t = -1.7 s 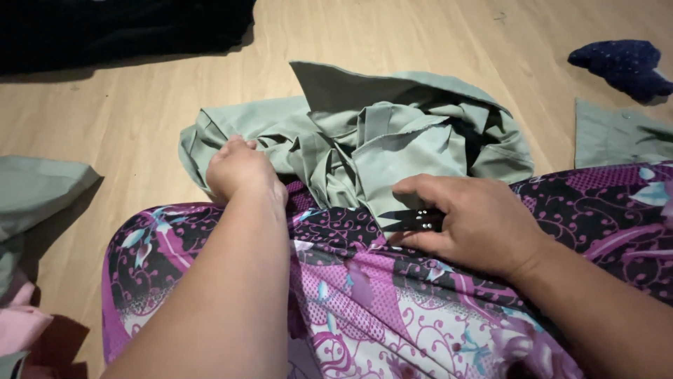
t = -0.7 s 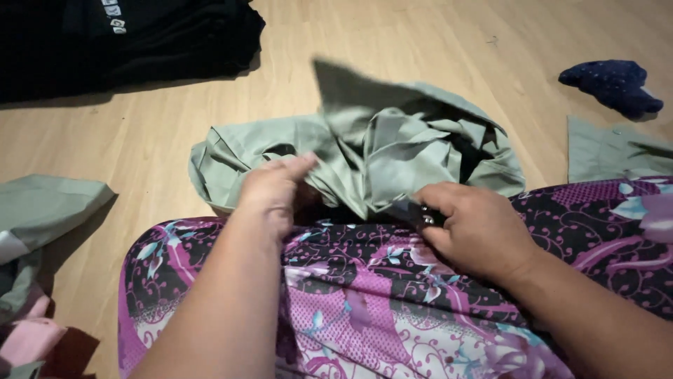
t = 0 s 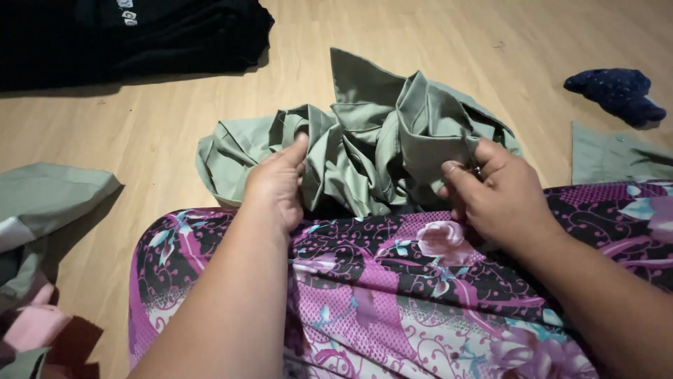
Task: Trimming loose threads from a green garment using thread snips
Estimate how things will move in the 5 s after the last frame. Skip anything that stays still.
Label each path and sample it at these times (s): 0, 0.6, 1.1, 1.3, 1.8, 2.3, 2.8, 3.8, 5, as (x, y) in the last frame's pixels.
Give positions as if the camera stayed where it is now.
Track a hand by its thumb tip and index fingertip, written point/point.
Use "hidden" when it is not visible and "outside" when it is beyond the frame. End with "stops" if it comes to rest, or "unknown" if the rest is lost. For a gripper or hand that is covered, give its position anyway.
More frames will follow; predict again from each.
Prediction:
sage green garment: (363, 153) (372, 144) (378, 147) (380, 143) (380, 149) (384, 143) (384, 144) (380, 144) (378, 151)
black thread snips: (473, 168) (385, 156) (457, 137) (478, 130) (475, 149) (483, 158) (461, 169) (463, 156) (421, 160)
left hand: (308, 135)/(308, 144) (371, 150)/(385, 162) (361, 156)/(357, 156) (334, 152)/(335, 155) (395, 186)/(395, 189) (346, 152)/(328, 169) (387, 163)/(395, 174) (388, 157)/(399, 172) (370, 163)/(386, 167)
right hand: (447, 167)/(441, 172) (376, 169)/(370, 158) (436, 140)/(443, 140) (452, 134)/(457, 137) (465, 144)/(459, 153) (460, 147)/(463, 147) (437, 174)/(466, 131) (431, 164)/(428, 171) (385, 162)/(383, 138)

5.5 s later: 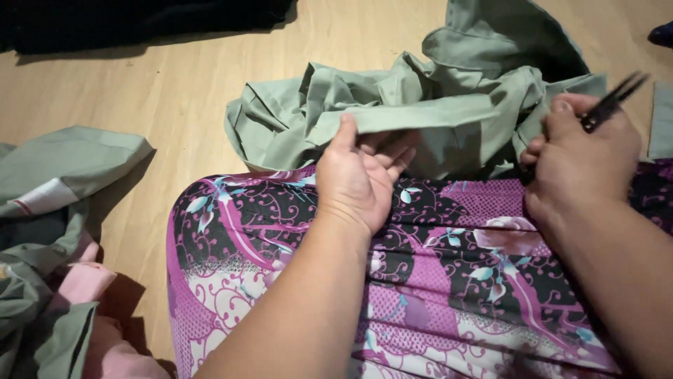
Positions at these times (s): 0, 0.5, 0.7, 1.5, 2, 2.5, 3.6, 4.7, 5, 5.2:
black thread snips: (605, 107) (533, 124) (527, 123) (490, 143) (548, 122) (562, 119) (463, 133) (448, 143) (444, 140) (445, 138)
left hand: (348, 117)/(375, 113) (397, 107)/(424, 130) (414, 130)/(419, 132) (432, 123)/(448, 139) (444, 144)/(427, 176) (440, 148)/(429, 132) (425, 140)/(410, 129) (422, 135)/(414, 127) (416, 133)/(406, 124) (417, 134)/(408, 123)
right hand: (557, 100)/(558, 100) (477, 138)/(479, 129) (484, 140)/(477, 129) (449, 157)/(445, 144) (503, 116)/(508, 127) (515, 114)/(509, 121) (466, 145)/(456, 127) (453, 157)/(452, 144) (455, 154)/(448, 147) (456, 153)/(443, 153)

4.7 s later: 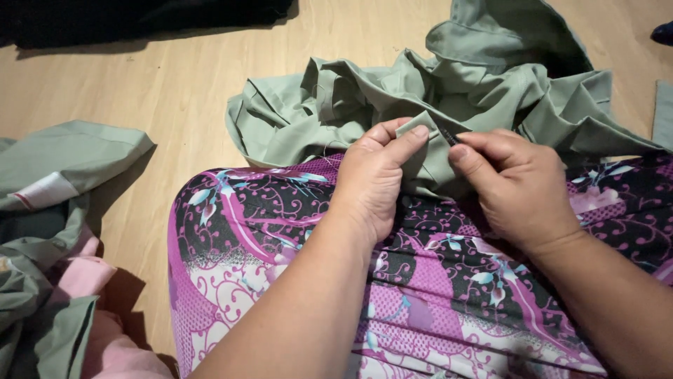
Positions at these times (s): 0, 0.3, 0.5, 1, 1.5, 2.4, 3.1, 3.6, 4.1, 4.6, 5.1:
sage green garment: (436, 103) (436, 102) (436, 103) (436, 102) (437, 101) (438, 103) (456, 107) (439, 113) (432, 101) (422, 108) (435, 109)
black thread snips: (451, 138) (447, 135) (448, 133) (451, 136) (449, 139) (471, 147) (520, 131) (505, 139) (507, 137) (465, 123) hidden
left hand: (426, 130)/(418, 122) (419, 127)/(409, 119) (420, 129)/(411, 118) (418, 126)/(408, 118) (420, 127)/(411, 118) (454, 153)/(445, 145) (464, 132)/(448, 63) (444, 131)/(420, 119) (435, 112)/(433, 132) (429, 181)/(432, 170) (360, 135)/(337, 131)
right hand: (456, 152)/(455, 139) (459, 149)/(451, 142) (459, 148)/(446, 148) (459, 146)/(470, 179) (458, 149)/(459, 183) (441, 170)/(444, 148) (483, 142)/(473, 138) (473, 152)/(462, 147) (479, 136)/(471, 125) (468, 134)/(445, 112) (536, 129)/(529, 93)

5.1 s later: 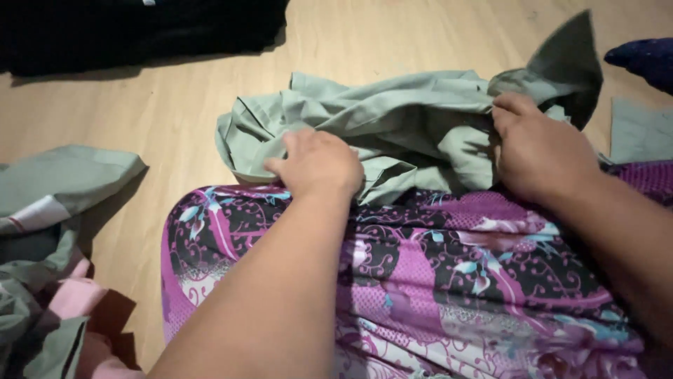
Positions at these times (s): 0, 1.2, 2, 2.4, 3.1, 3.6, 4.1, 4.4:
sage green garment: (410, 126) (417, 113) (414, 120) (412, 121) (414, 115) (417, 115) stops
black thread snips: hidden (505, 133) (518, 148) (524, 148) (509, 140) (489, 152) (486, 155) (510, 134)
left hand: (343, 151)/(322, 148) (450, 137)/(454, 131) (482, 144)/(484, 162) (494, 153)/(480, 124) (465, 151)/(474, 130) (458, 156)/(472, 135) (456, 158)/(474, 139) (462, 157)/(476, 133)
right hand: (499, 142)/(492, 110) (500, 150)/(500, 119) (498, 151)/(493, 141) (512, 156)/(508, 159) (498, 164)/(492, 127) (501, 163)/(494, 148) (498, 166)/(494, 153) (508, 157)/(507, 128)

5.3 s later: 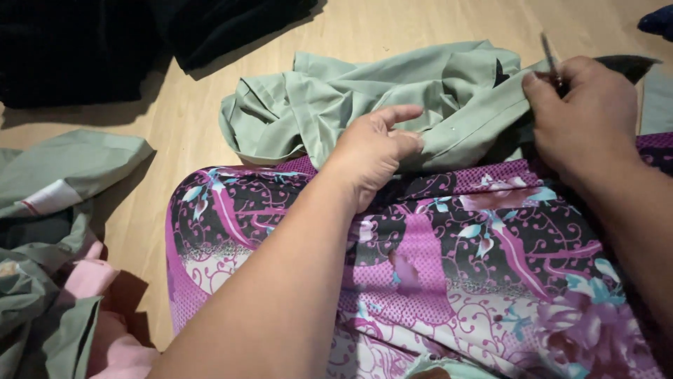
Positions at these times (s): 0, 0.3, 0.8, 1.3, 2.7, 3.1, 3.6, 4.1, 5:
black thread snips: (553, 65) (513, 98) (460, 133) (460, 133) (547, 66) (556, 72) (632, 56) (537, 103) (487, 115)
left hand: (422, 145)/(424, 112) (430, 135)/(428, 119) (432, 136)/(439, 135) (431, 131)/(435, 134) (401, 111)/(409, 133) (379, 150)/(382, 121) (342, 109)/(350, 97) (390, 138)/(406, 109) (339, 108)/(307, 115)
right hand: (529, 74)/(532, 85) (503, 109)/(517, 87) (467, 142)/(464, 118) (465, 143)/(462, 120) (513, 88)/(530, 109) (524, 78)/(524, 99) (581, 63)/(596, 56) (503, 99)/(538, 44) (478, 127)/(487, 108)

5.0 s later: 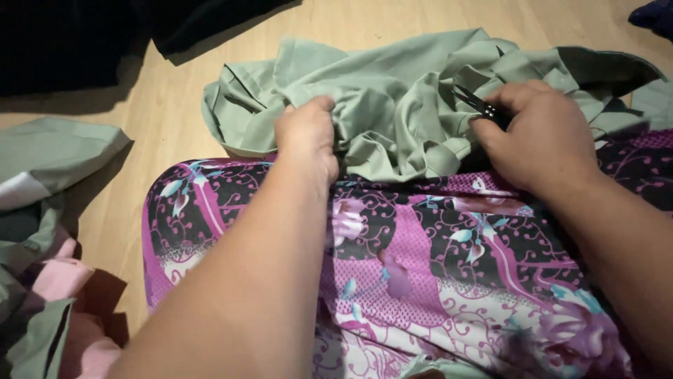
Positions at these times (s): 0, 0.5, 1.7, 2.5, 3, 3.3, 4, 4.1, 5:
sage green garment: (421, 105) (409, 106) (397, 110) (401, 106) (407, 90) (405, 88) (386, 116) (386, 116) (393, 102)
black thread snips: (485, 108) (445, 75) (436, 76) (413, 76) (377, 115) (378, 106) (390, 72) (401, 66) (430, 107)
left hand: (331, 98)/(298, 105) (374, 137)/(374, 102) (384, 122)/(383, 73) (351, 92)/(355, 95) (340, 89)/(337, 98) (339, 90)/(336, 100) (360, 110)/(338, 78) (361, 113)/(338, 78) (371, 107)/(336, 77)
right hand: (475, 122)/(485, 101) (410, 96)/(412, 72) (406, 96)/(410, 102) (410, 97)/(407, 86) (379, 130)/(386, 99) (380, 123)/(386, 103) (372, 95)/(383, 108) (380, 86)/(384, 104) (393, 104)/(397, 120)

